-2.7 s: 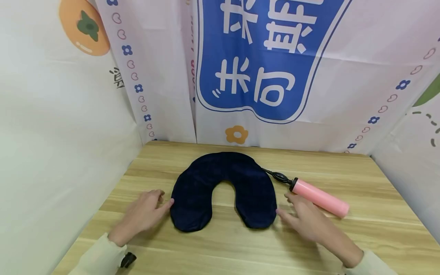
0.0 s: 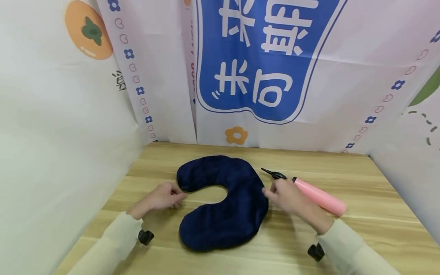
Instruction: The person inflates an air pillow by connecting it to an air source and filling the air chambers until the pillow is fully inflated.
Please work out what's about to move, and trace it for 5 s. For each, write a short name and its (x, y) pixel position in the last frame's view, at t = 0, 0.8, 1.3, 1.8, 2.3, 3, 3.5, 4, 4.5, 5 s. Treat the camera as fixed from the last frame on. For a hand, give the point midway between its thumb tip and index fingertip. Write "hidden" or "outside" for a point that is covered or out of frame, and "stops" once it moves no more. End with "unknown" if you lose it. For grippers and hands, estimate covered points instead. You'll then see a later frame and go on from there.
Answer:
navy U-shaped inflatable neck pillow: (242, 192) (236, 202) (237, 201) (237, 200) (235, 185) stops
left hand: (181, 198) (178, 191) (212, 229) (223, 229) (225, 206) (226, 202) (226, 202) (226, 204) (224, 206) (231, 209)
right hand: (261, 196) (250, 205) (237, 240) (228, 236) (227, 209) (229, 204) (232, 203) (234, 205) (243, 204) (245, 207)

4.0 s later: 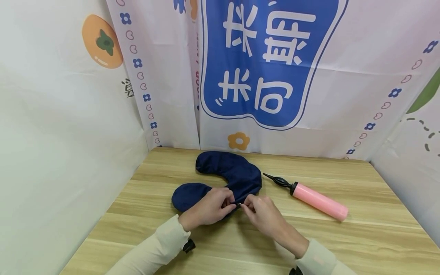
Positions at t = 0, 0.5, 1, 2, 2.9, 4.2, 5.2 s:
navy U-shaped inflatable neck pillow: (237, 189) (237, 190) (236, 189) (232, 189) (231, 194) (226, 207) (228, 214)
left hand: (229, 206) (226, 208) (233, 212) (234, 209) (227, 215) (222, 234) (209, 234)
right hand: (237, 207) (245, 207) (248, 210) (243, 211) (255, 200) (254, 193) (247, 203)

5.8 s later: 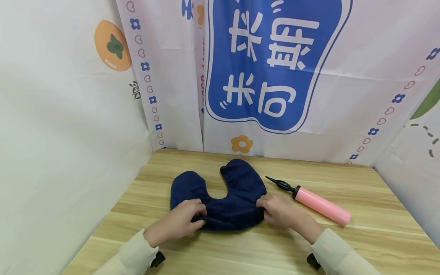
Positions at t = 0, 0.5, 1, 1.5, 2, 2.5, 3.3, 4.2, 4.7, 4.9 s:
navy U-shaped inflatable neck pillow: (225, 211) (223, 207) (221, 202) (220, 201) (221, 206) (222, 206) (222, 208) (223, 206) stops
left hand: (201, 220) (196, 216) (192, 205) (189, 202) (189, 207) (200, 204) (219, 211) (225, 207) stops
right hand: (256, 209) (252, 196) (249, 186) (247, 185) (248, 193) (247, 194) (222, 218) (222, 206) (235, 200) (252, 198)

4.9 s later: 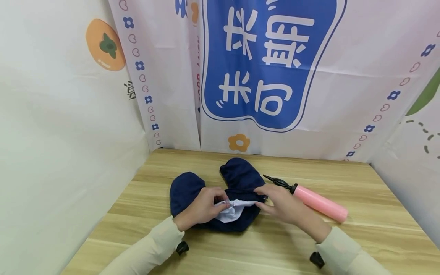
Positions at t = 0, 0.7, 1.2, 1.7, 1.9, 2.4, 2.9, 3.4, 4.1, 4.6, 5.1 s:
navy U-shaped inflatable neck pillow: (223, 205) (223, 201) (222, 194) (222, 180) (222, 178) (222, 179) (223, 179) stops
pink hand pump with black nozzle: (313, 199) (312, 200) (312, 200) (310, 194) (310, 191) (294, 176) (275, 177) (277, 180) (276, 187) (276, 190) (275, 194)
left hand: (225, 204) (223, 200) (222, 187) (221, 173) (221, 171) (223, 171) (226, 172) (226, 173) (226, 172) (227, 175) (225, 178)
right hand: (249, 197) (299, 197) (300, 197) (299, 193) (298, 190) (288, 179) (270, 180) (271, 183) (270, 188) (270, 192) (269, 195)

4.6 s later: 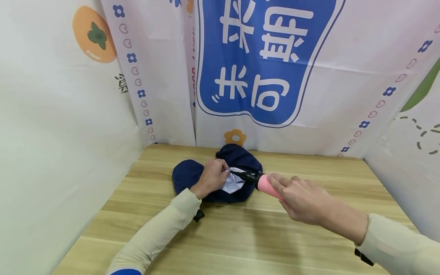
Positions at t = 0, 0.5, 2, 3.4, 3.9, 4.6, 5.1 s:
pink hand pump with black nozzle: (273, 188) (272, 191) (270, 192) (265, 190) (264, 195) (262, 203) (251, 204)
left hand: (223, 172) (221, 175) (219, 172) (215, 175) (216, 173) (228, 187) (230, 177)
right hand: (267, 189) (266, 192) (262, 190) (261, 192) (257, 194) (253, 200) (245, 203)

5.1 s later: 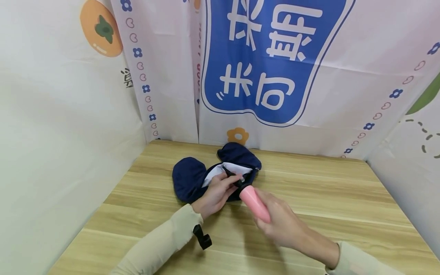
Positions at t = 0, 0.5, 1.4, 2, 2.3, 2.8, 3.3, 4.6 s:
navy U-shaped inflatable neck pillow: (218, 175) (216, 170) (213, 169) (213, 171) (213, 169) (214, 170) (208, 166) (208, 167)
pink hand pump with black nozzle: (254, 202) (249, 200) (272, 213) (252, 199) (265, 208) (258, 204) (248, 198) (262, 208)
left hand: (233, 175) (230, 169) (227, 165) (229, 172) (228, 169) (232, 171) (226, 169) (223, 169)
right hand: (248, 201) (247, 202) (271, 216) (250, 201) (262, 211) (256, 206) (246, 202) (261, 211)

